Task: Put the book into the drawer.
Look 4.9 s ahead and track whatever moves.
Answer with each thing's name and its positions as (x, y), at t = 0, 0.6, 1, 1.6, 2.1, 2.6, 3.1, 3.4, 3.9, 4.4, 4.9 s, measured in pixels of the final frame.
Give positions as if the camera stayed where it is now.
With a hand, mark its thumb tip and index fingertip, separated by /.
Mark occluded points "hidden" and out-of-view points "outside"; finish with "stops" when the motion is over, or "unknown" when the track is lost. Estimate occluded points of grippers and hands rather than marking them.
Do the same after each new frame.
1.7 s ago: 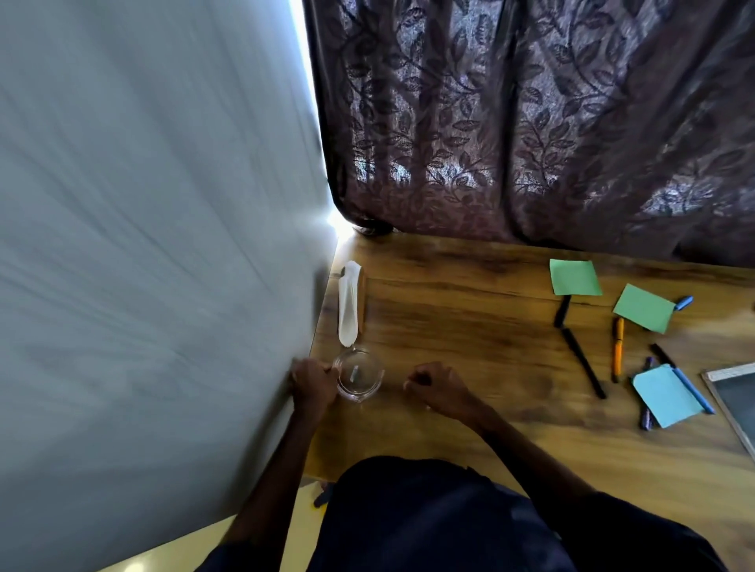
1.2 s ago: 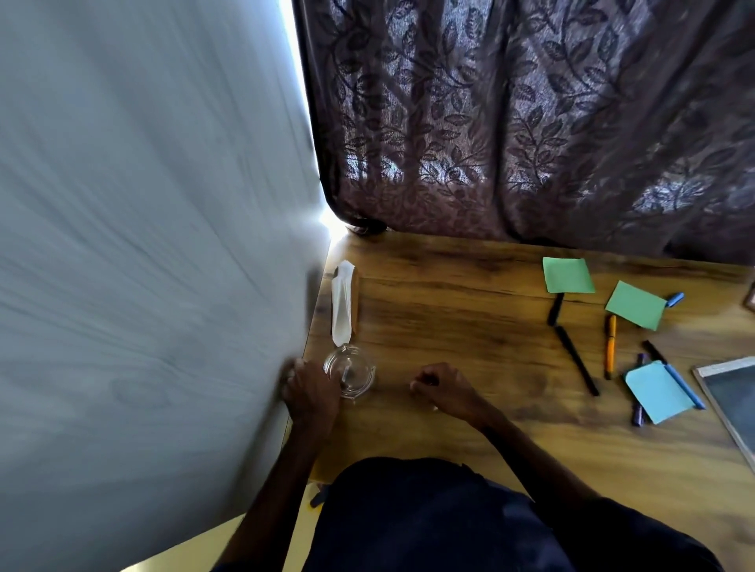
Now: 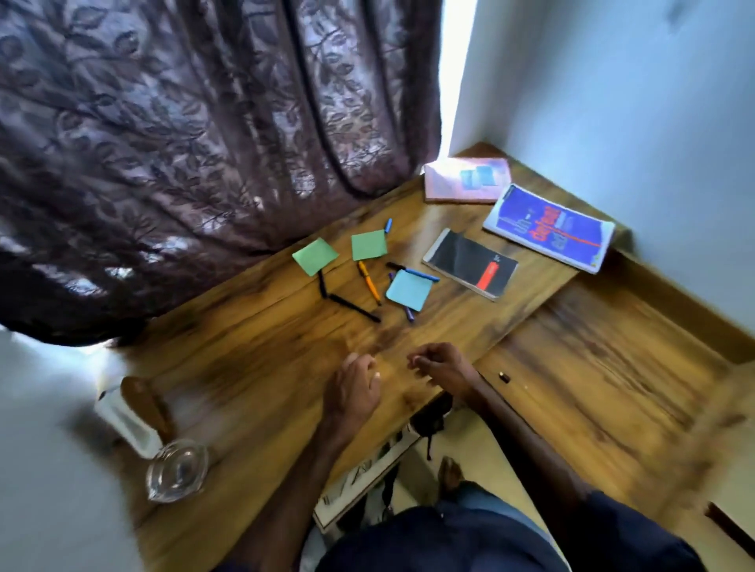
pink book: (466, 179) (466, 179) (466, 179) (461, 190) (470, 164) (542, 132) (633, 234) (682, 302) (649, 308) (632, 306) (632, 306)
left hand: (379, 372)/(375, 362) (479, 310)/(472, 312) (483, 239)/(484, 243) (450, 187)/(425, 172) (466, 131)/(461, 143) (534, 127)/(533, 125) (613, 194)/(602, 200) (638, 265)/(631, 259) (603, 320)/(594, 313) (591, 314)/(574, 292) (592, 314)/(574, 296)
right hand: (416, 357)/(409, 360) (528, 284)/(530, 299) (535, 260)/(533, 265) (482, 190)/(500, 181) (484, 169)/(498, 170) (538, 163)/(549, 173) (682, 267)/(677, 267) (706, 347)/(700, 348) (682, 334)/(688, 336) (641, 364)/(659, 360) (631, 359)/(650, 357)

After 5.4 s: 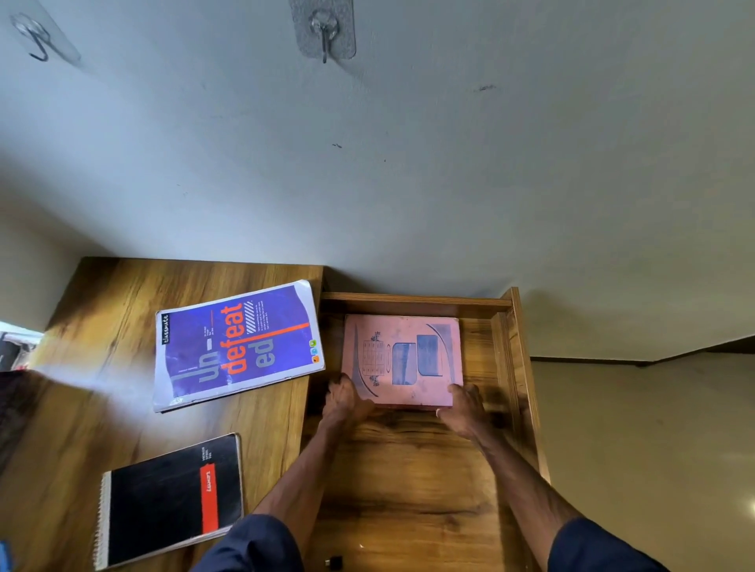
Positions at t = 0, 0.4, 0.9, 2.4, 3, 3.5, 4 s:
purple "undefeated" book: (238, 344) (238, 344) (222, 343) (428, 384) (404, 359) stops
left hand: (377, 404)/(349, 378) (295, 406)/(303, 408) (190, 435)/(201, 436) (359, 411)/(349, 406) (351, 391)/(335, 383) (353, 400)/(338, 389) (354, 404)/(338, 393)
right hand: (439, 412)/(451, 387) (320, 359)/(329, 367) (277, 361)/(285, 357) (493, 381)/(491, 375) (458, 374)/(471, 356) (452, 392)/(469, 368) (453, 405)/(470, 397)

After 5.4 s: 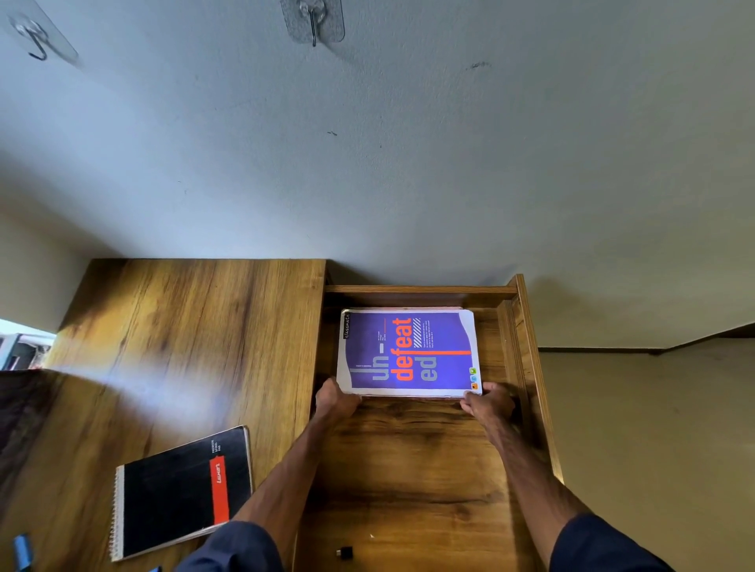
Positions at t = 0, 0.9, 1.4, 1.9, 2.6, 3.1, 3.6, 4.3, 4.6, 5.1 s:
black spiral notebook: (182, 492) (182, 492) (190, 486) (189, 472) (204, 446) (248, 422) (416, 432) (393, 436) stops
left hand: (362, 396)/(349, 383) (295, 452)/(297, 434) (144, 524)/(112, 514) (129, 481)/(123, 477) (137, 487)/(140, 472) (164, 448)/(165, 437) (363, 460)/(354, 432) (348, 465)/(340, 446) (348, 469)/(339, 440) (348, 470)/(343, 447)
right hand: (463, 395)/(478, 390) (321, 439)/(319, 428) (207, 511)/(204, 489) (213, 495)/(215, 460) (244, 436)/(236, 412) (295, 400)/(301, 386) (456, 433)/(462, 417) (440, 452)/(443, 443) (433, 465)/(440, 436) (424, 466)/(434, 436)

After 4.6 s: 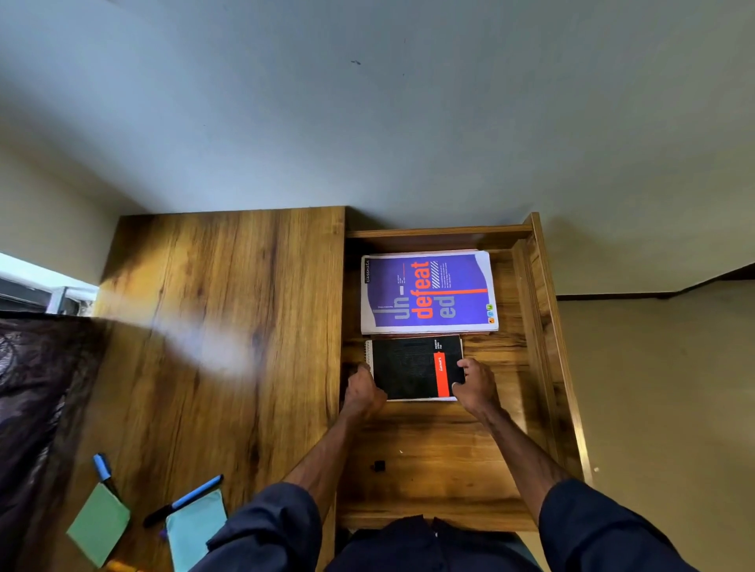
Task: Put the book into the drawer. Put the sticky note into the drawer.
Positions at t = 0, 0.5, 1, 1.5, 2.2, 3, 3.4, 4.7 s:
blue sticky note pad: (196, 527) (196, 527) (196, 527) (196, 527) (200, 531) (175, 551) (183, 525) (328, 414)
green sticky note pad: (98, 525) (98, 525) (98, 525) (98, 525) (98, 525) (98, 525) (98, 522) (269, 431)
left hand: (377, 395)/(367, 372) (377, 396)/(371, 378) (378, 390)/(372, 365) (278, 429)/(281, 416) (183, 551)/(163, 554) outside/(152, 563) (81, 541)/(57, 552) (254, 472)/(246, 440)
right hand: (455, 390)/(460, 366) (446, 392)/(454, 367) (448, 382)/(450, 362) (313, 402)/(302, 397) (232, 513)/(213, 515) (176, 568)/(185, 567) (188, 530)/(196, 531) (342, 426)/(337, 425)

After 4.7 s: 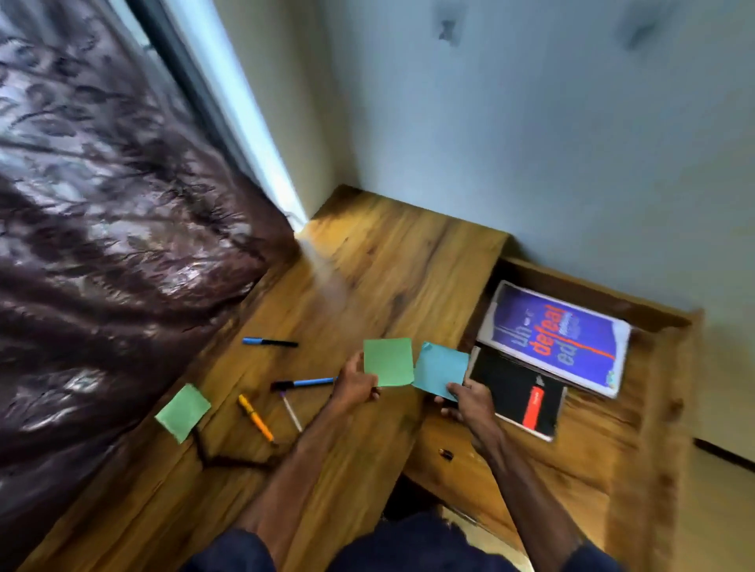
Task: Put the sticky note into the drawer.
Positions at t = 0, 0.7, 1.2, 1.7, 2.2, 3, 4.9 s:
blue sticky note pad: (440, 370) (597, 475) (594, 468) (591, 474) (592, 467) (597, 470) hidden
green sticky note pad: (388, 362) (584, 410) (593, 424) (599, 423) (599, 417) stops
left hand: (370, 381)/(373, 357) (570, 411)/(560, 414) (581, 421)/(564, 418) (583, 420)/(569, 412) (554, 429)/(544, 437) (528, 437)/(526, 445) (174, 433)/(144, 426)
right hand: (448, 385)/(445, 382) (604, 491)/(602, 488) (602, 481)/(604, 480) (600, 484)/(605, 484) (565, 479)/(597, 466) (559, 483)/(582, 461) (245, 442)/(236, 441)

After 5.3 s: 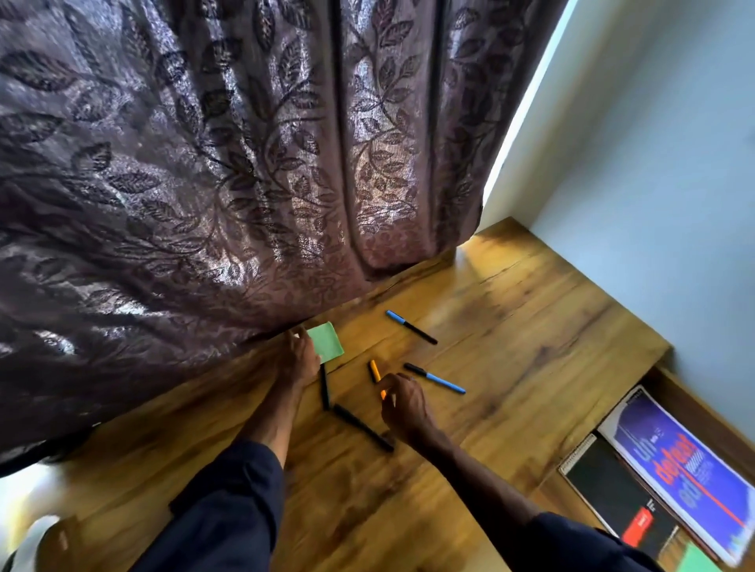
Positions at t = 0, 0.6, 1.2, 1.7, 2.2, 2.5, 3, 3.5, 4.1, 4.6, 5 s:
green sticky note pad: (324, 349) (328, 353) (427, 358) (656, 469) outside outside outside outside outside outside outside

